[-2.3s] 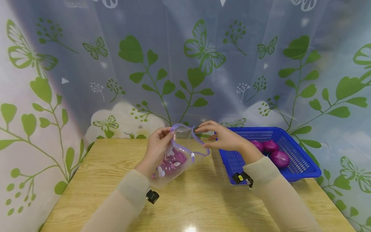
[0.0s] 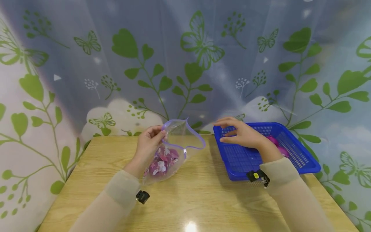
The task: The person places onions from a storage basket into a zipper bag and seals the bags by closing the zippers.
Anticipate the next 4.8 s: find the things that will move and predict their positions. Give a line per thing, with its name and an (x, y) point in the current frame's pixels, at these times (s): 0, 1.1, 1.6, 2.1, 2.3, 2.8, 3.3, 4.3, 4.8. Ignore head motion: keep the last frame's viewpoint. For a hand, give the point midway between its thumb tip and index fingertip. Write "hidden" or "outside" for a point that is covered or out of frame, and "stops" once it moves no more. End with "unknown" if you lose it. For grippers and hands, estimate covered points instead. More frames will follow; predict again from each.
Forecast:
right hand: (216, 132) (237, 123) (244, 120) (248, 120) (249, 120) (250, 125) (250, 132) (244, 141) (243, 142)

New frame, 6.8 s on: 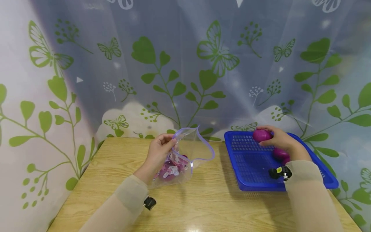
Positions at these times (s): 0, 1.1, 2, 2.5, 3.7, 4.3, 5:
purple onion: (262, 135) (253, 125) (238, 123) (225, 127) (203, 138) (199, 137) (190, 158)
right hand: (254, 135) (245, 125) (232, 125) (220, 130) (199, 139) (198, 137) (202, 134)

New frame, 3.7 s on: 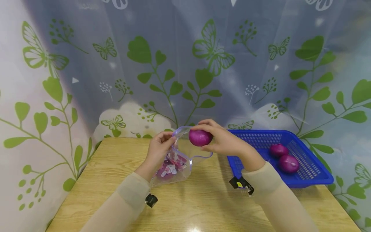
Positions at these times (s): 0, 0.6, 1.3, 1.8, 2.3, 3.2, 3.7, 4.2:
purple onion: (200, 137) (196, 136) (187, 157) stops
right hand: (196, 138) (194, 136) (198, 133) (199, 134) (204, 133) (221, 132) (233, 126) (244, 123)

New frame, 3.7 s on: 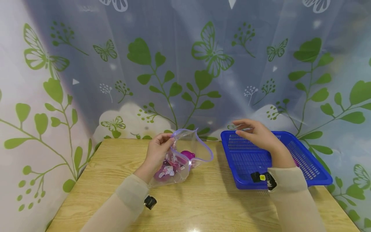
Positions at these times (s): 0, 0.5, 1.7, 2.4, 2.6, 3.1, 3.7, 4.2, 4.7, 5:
purple onion: (296, 162) (296, 162) (296, 162) (296, 162) (287, 162) (277, 165) (272, 163) (271, 163) (267, 160) (264, 157)
right hand: (232, 127) (243, 124) (269, 140) (275, 148) (274, 150) (268, 154) (264, 156) (263, 158) unknown

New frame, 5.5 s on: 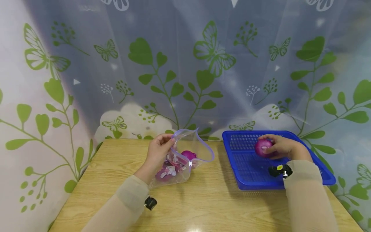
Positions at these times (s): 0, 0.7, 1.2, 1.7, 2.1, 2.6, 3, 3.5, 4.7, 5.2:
purple onion: (264, 148) (261, 135) (251, 128) (237, 126) (224, 129) (210, 132) (202, 136) (200, 137) (200, 158) (198, 158)
right hand: (256, 145) (253, 132) (244, 126) (232, 124) (220, 128) (206, 132) (199, 135) (197, 136) (202, 131) (207, 130)

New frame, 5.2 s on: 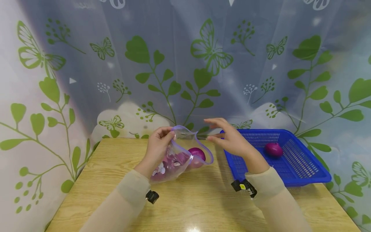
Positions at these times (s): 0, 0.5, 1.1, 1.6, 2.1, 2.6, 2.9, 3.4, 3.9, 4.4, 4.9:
clear zipper bag with purple rim: (177, 155) (175, 150) (172, 147) (173, 153) stops
purple onion: (195, 157) (193, 154) (191, 151) (190, 156) (189, 157) stops
left hand: (175, 130) (173, 123) (170, 119) (172, 126) (171, 129) (170, 132) (169, 132) stops
right hand: (205, 129) (209, 128) (212, 128) (216, 128) (220, 128) (225, 129) (231, 127) (245, 124) (253, 123) (264, 122) (268, 124)

